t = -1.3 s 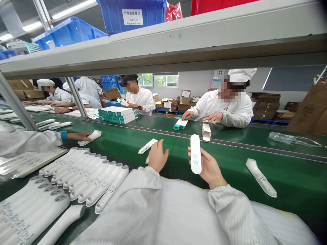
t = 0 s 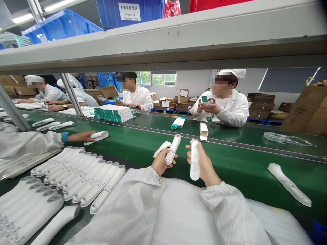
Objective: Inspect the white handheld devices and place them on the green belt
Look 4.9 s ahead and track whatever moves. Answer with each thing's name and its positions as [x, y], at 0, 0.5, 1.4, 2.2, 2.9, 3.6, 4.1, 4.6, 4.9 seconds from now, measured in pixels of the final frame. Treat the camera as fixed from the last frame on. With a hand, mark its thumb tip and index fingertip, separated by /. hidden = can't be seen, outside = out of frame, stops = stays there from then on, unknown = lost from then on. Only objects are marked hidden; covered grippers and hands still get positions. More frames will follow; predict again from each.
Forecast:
white handheld thermometer: [195, 159] [191, 157] [202, 160] [208, 156] [231, 163] [277, 176] stops
white handheld thermometer: [173, 149] [172, 148] [174, 148] [184, 151] [194, 153] [221, 154] [214, 156] [199, 159] [200, 163]
white handheld thermometer: [162, 148] [162, 148] [162, 148] [162, 148] [162, 148] [176, 148] [188, 148] stops
left hand: [170, 151]/[174, 150] [170, 150]/[173, 150] [171, 151]/[173, 150] [182, 155]/[185, 152] [194, 165]/[195, 151] unknown
right hand: [199, 143]/[188, 147] [188, 149]/[187, 146] [198, 145]/[200, 154] [210, 143]/[204, 145] [210, 147]/[209, 146] [217, 146]/[206, 141] [208, 146]/[199, 145] [193, 156]/[199, 149] [196, 160]/[201, 155]

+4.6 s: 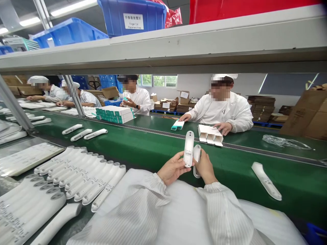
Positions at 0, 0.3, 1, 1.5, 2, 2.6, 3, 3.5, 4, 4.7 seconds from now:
white handheld thermometer: [197, 161] [198, 164] [263, 181] stops
white handheld thermometer: [189, 148] [188, 150] [189, 150] [189, 155] [187, 161] [193, 156] [214, 172] stops
white handheld thermometer: [96, 133] [96, 133] [96, 133] [96, 133] [96, 133] [96, 133] [96, 133] [96, 133] [96, 133] [131, 145]
left hand: [187, 162]/[189, 153] [188, 163]/[189, 152] [191, 169]/[187, 151] [177, 153]/[177, 148] [172, 152]/[174, 153] [175, 156]/[176, 155] [169, 153]/[168, 150] [171, 158]/[169, 154] [173, 160]/[173, 156] [138, 149]/[133, 143]
right hand: [192, 158]/[198, 150] [195, 161]/[200, 157] [192, 149]/[191, 148] [196, 149]/[190, 146] [184, 157]/[189, 152] [188, 162]/[185, 155] [179, 173]/[174, 171] [178, 171]/[173, 173] stops

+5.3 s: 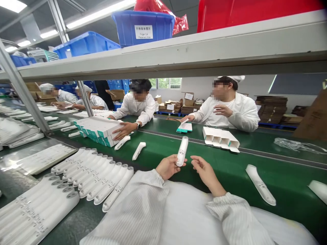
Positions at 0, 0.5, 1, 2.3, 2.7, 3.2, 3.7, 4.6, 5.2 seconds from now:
white handheld thermometer: [182, 151] [198, 156] [197, 159] [211, 169] [224, 174] stops
white handheld thermometer: [138, 150] [138, 150] [138, 150] [187, 155] [190, 155] [194, 159] [201, 163] [217, 170] [226, 169]
white handheld thermometer: [122, 142] [122, 142] [122, 142] [122, 142] [122, 142] [122, 142] [122, 142] [193, 155] [203, 158]
left hand: [179, 158]/[182, 157] [193, 168]/[197, 161] [199, 175]/[194, 155] [187, 160]/[191, 154] [190, 165]/[193, 154] [192, 167]/[197, 158] [188, 160]/[186, 152] [192, 166]/[194, 156] [205, 179]/[199, 157]
right hand: [193, 161]/[190, 159] [198, 157]/[194, 161] [199, 155]/[196, 155] [211, 168]/[211, 164] [200, 154]/[198, 153] [198, 158]/[193, 154] [205, 153]/[198, 153] [213, 165]/[217, 161] [204, 154]/[203, 152]

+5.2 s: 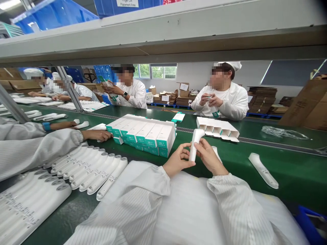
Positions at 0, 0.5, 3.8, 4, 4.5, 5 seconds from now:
white handheld thermometer: [195, 145] [203, 149] [259, 182] [259, 182] hidden hidden
white handheld thermometer: hidden [120, 145] [120, 145] [120, 145] [146, 144] [162, 139]
left hand: [197, 165]/[192, 145] [194, 158]/[195, 150] [167, 131]/[172, 126] [143, 134]/[136, 126] [149, 144]/[150, 147] [164, 142]/[167, 141]
right hand: [197, 142]/[196, 140] [206, 143]/[198, 140] unknown

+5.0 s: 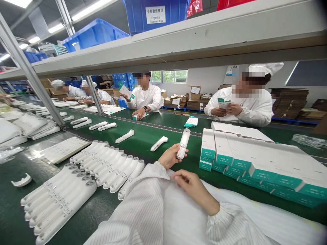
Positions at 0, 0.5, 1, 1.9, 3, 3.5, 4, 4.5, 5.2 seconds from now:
white handheld thermometer: [183, 144] [186, 141] [197, 146] [207, 155] [215, 164] outside stops
white handheld thermometer: [159, 143] [159, 143] [159, 143] [186, 151] [201, 148] [199, 147] [200, 147] [207, 153] [212, 157]
left hand: [181, 146]/[184, 146] [186, 146]/[189, 144] [193, 151]/[196, 146] [181, 151]/[183, 154] [198, 159]/[199, 150] [197, 160]/[198, 148] [197, 161]/[198, 147] [197, 154]/[194, 149] [195, 159]/[197, 158]
right hand: [175, 177]/[173, 180] [195, 145]/[193, 145] [199, 147]/[195, 143] [208, 145]/[200, 144] [208, 152]/[206, 148] [202, 150]/[198, 144] [203, 149]/[201, 147] [209, 146]/[202, 145] [207, 156]/[212, 151]

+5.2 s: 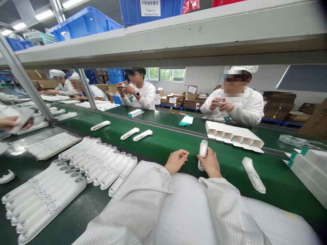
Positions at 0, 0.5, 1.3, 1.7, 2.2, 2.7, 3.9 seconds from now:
white handheld thermometer: [203, 154] [226, 166] stops
white handheld thermometer: [143, 135] [143, 135] [160, 139] [187, 143] [192, 144] [192, 146] [198, 156]
white handheld thermometer: [130, 133] [130, 133] [130, 133] [130, 133] [130, 133] [130, 133] [183, 142]
left hand: [187, 156]/[189, 156] [185, 156]/[188, 156] [159, 146]/[160, 145] [184, 155]/[186, 151] [189, 153]/[194, 150] [192, 159]/[193, 146] [182, 150]/[185, 147]
right hand: [199, 154]/[204, 149] [193, 156]/[189, 152] [186, 159]/[182, 160] [192, 147]/[189, 147] [196, 147]/[191, 147] [198, 145]/[194, 143] [193, 152]/[200, 147]

